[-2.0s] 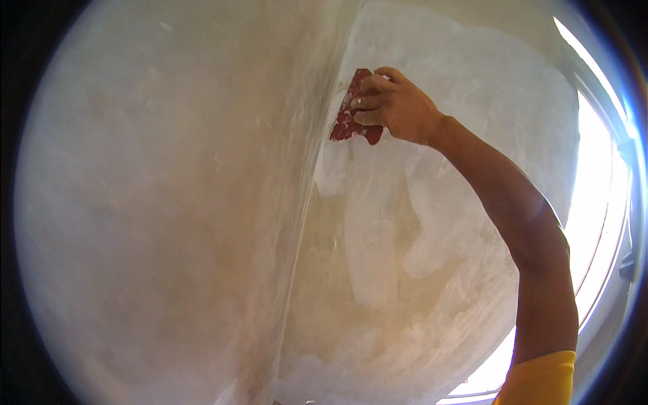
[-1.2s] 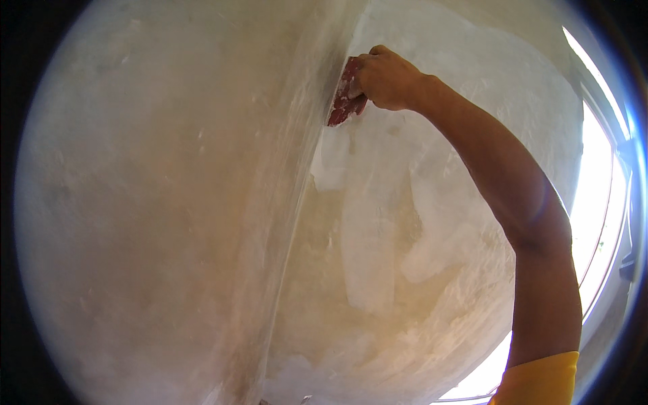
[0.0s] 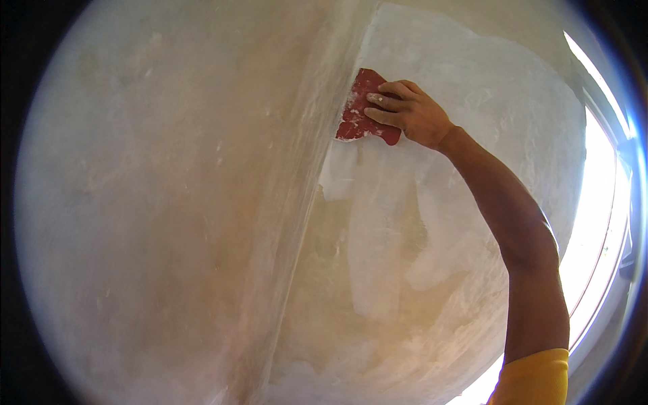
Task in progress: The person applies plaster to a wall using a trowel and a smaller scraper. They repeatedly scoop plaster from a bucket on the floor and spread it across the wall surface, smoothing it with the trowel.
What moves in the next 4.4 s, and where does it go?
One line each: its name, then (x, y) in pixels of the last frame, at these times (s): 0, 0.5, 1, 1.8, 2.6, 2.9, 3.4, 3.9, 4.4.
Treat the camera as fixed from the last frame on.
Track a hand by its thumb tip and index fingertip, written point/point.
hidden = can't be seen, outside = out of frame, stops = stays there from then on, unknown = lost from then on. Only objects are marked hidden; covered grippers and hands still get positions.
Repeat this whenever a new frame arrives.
red plastic plastering trowel: (364, 107) (393, 113) (413, 87) (407, 133) (420, 136) (440, 77) (440, 96) (434, 51) (430, 79)
left hand: outside (340, 387)/(334, 382) (344, 382)/(337, 377) (353, 392)/(345, 386) (364, 374)/(355, 370) (367, 365)/(358, 361) (371, 353)/(363, 349) (379, 339)/(371, 336) (382, 340)/(375, 337)
right hand: (390, 119)/(370, 110) (416, 119)/(402, 116) (434, 95)/(423, 89) (413, 143)/(409, 140) (434, 135)/(422, 129) (452, 88)/(439, 79) (452, 105)/(440, 96) (448, 57)/(437, 53) (446, 83)/(438, 80)

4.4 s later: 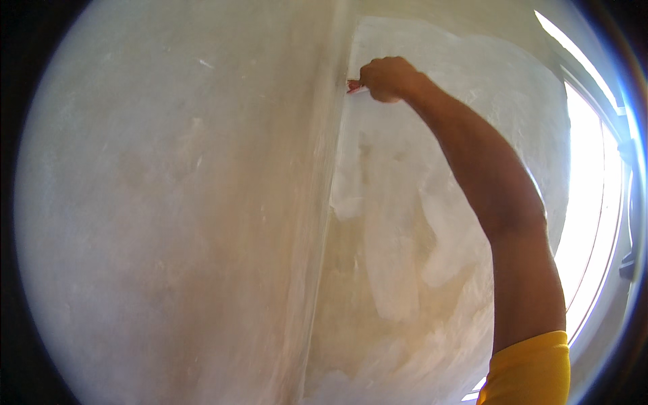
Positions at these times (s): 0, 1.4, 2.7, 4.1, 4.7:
red plastic plastering trowel: (357, 87) (469, 56) (420, 92) (442, 108) outside
small metal scraper: hidden outside outside (403, 377) (465, 296)
left hand: outside outside outside outside (499, 343)/(474, 349)
right hand: (386, 86)/(374, 86) (476, 76)/(468, 65) (445, 110)/(419, 97) (433, 107)/(422, 105) outside

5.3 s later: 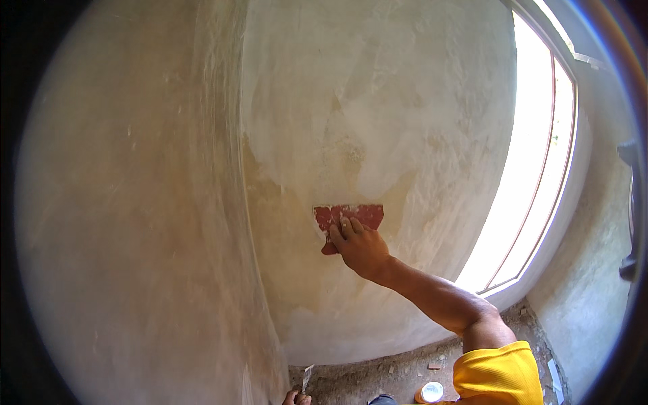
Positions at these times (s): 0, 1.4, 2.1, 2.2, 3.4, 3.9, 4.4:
red plastic plastering trowel: (346, 221) (375, 35) (390, 32) (384, 37) (387, 66) (366, 74) (375, 174)
small metal scraper: (306, 380) (321, 351) (337, 335) (338, 335) (366, 325) (371, 319) (378, 314)
left hand: (308, 397)/(304, 393) (328, 368)/(322, 365) (344, 353)/(339, 351) (344, 353)/(340, 351) (371, 338)/(367, 336) (376, 334)/(372, 334) (383, 329)/(379, 328)
right hand: (341, 239)/(338, 221) (371, 52)/(373, 45) (394, 47)/(391, 36) (393, 51)/(385, 40) (402, 78)/(386, 69) (373, 82)/(364, 78) (371, 185)/(365, 183)

